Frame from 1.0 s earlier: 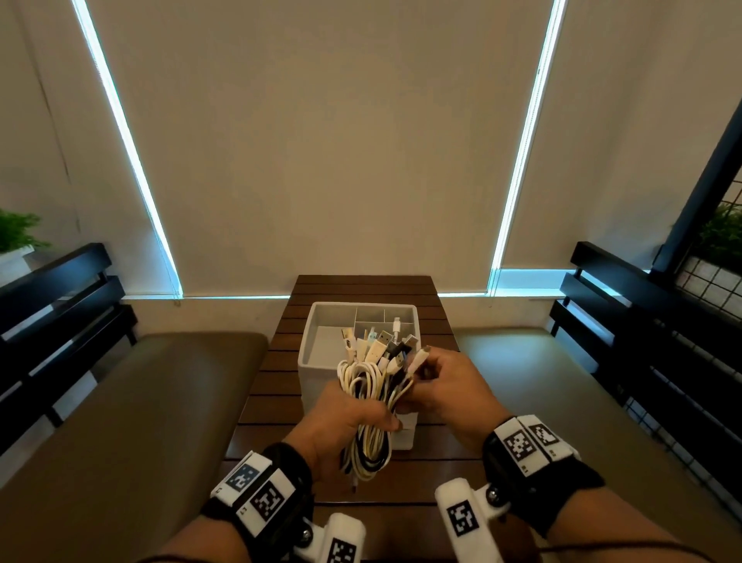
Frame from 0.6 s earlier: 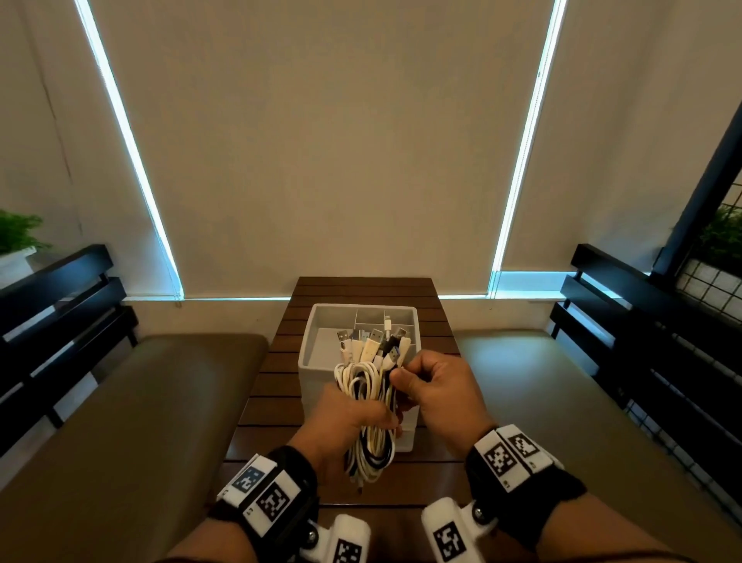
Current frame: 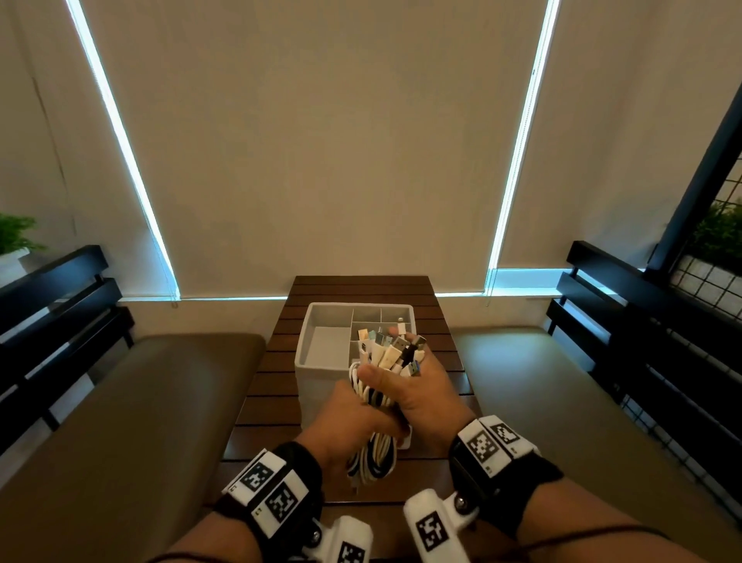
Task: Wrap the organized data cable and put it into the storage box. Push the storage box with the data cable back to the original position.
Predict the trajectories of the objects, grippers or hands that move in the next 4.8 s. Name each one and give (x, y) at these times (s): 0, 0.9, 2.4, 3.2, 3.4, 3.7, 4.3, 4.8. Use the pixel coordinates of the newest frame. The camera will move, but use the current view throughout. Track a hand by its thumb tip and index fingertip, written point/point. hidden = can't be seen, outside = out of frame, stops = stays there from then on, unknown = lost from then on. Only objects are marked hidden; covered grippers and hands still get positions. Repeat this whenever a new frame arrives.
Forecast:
bundle of white and black data cables: (378, 400) (359, 421) (278, 516) outside outside outside (317, 544) (308, 546)
clear plastic drawer: hidden (323, 390) (335, 494) (316, 522) (309, 550) (319, 546) stops
left hand: (402, 430)/(407, 390) (393, 443)/(392, 411) (300, 480)/(305, 484) (290, 542)/(294, 547) outside outside (318, 540)/(325, 513) outside/(321, 520)
right hand: (363, 376)/(381, 332) (351, 375)/(354, 368) (399, 411)/(395, 395) (394, 411)/(406, 409) (396, 410)/(407, 408) (393, 411)/(406, 409) (393, 411)/(404, 411) (328, 536)/(325, 512)

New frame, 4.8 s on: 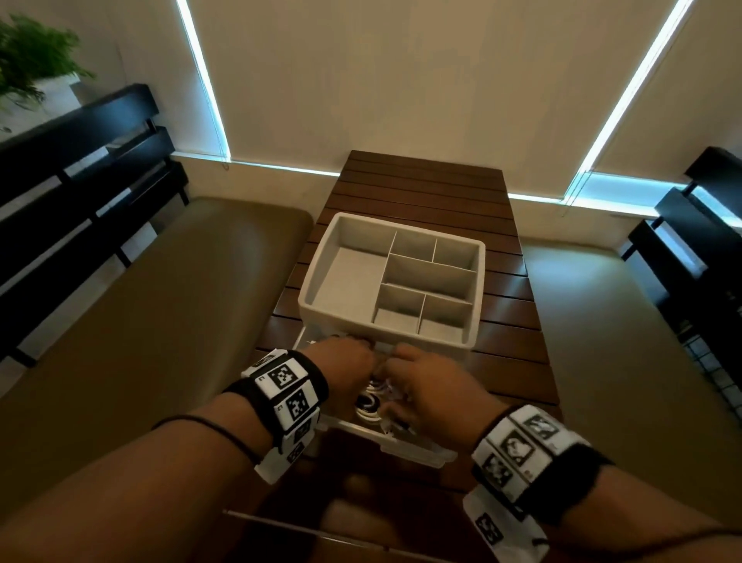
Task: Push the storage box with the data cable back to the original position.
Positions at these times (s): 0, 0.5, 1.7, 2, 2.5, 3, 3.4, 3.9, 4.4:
bundle of white and black data cables: (371, 397) (362, 390) (383, 343) (383, 343) hidden hidden hidden hidden hidden
white storage box with divided top tray: (392, 300) (392, 300) (392, 300) (392, 300) (394, 303) (397, 298) (396, 304) (399, 289) (409, 262)
clear plastic drawer: (377, 403) (377, 403) (387, 365) (384, 356) (384, 353) (388, 345) stops
left hand: (358, 414)/(370, 379) (356, 424)/(382, 354) (350, 385)/(369, 355) (337, 347)/(322, 313) (318, 341)/(315, 301) (314, 337)/(301, 291) (323, 384)/(327, 357) (325, 353)/(328, 343) (339, 317)/(342, 308)
right hand: (384, 393)/(381, 373) (370, 389)/(377, 375) (414, 364)/(409, 315) (427, 376)/(453, 303) (434, 365)/(460, 335) (469, 364)/(486, 325) (439, 403)/(448, 361) (447, 376)/(452, 346) (450, 337)/(460, 310)

